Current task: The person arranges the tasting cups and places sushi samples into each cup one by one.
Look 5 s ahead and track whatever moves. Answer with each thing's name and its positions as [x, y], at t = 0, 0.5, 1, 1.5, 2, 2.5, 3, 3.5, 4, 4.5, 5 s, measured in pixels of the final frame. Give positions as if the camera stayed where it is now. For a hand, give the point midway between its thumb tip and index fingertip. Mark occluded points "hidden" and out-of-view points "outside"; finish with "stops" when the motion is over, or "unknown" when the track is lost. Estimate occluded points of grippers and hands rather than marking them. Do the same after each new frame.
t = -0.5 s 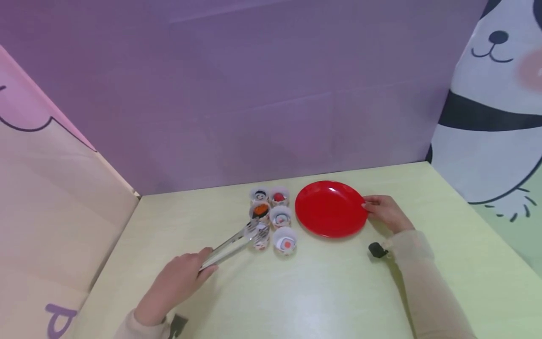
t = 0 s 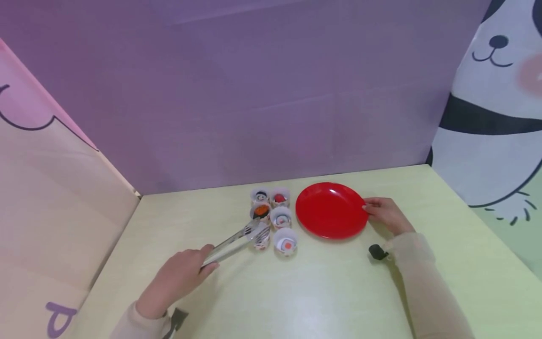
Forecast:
metal serving tongs: [231, 247] [231, 243] [230, 226] [226, 217] [229, 215] [231, 219] [230, 220] [231, 224] [231, 227] [233, 230] [234, 231]
left hand: [217, 260] [215, 258] [219, 244] [216, 230] [222, 226] [225, 228] [224, 229] [225, 231] [229, 237] [233, 238] [235, 240]

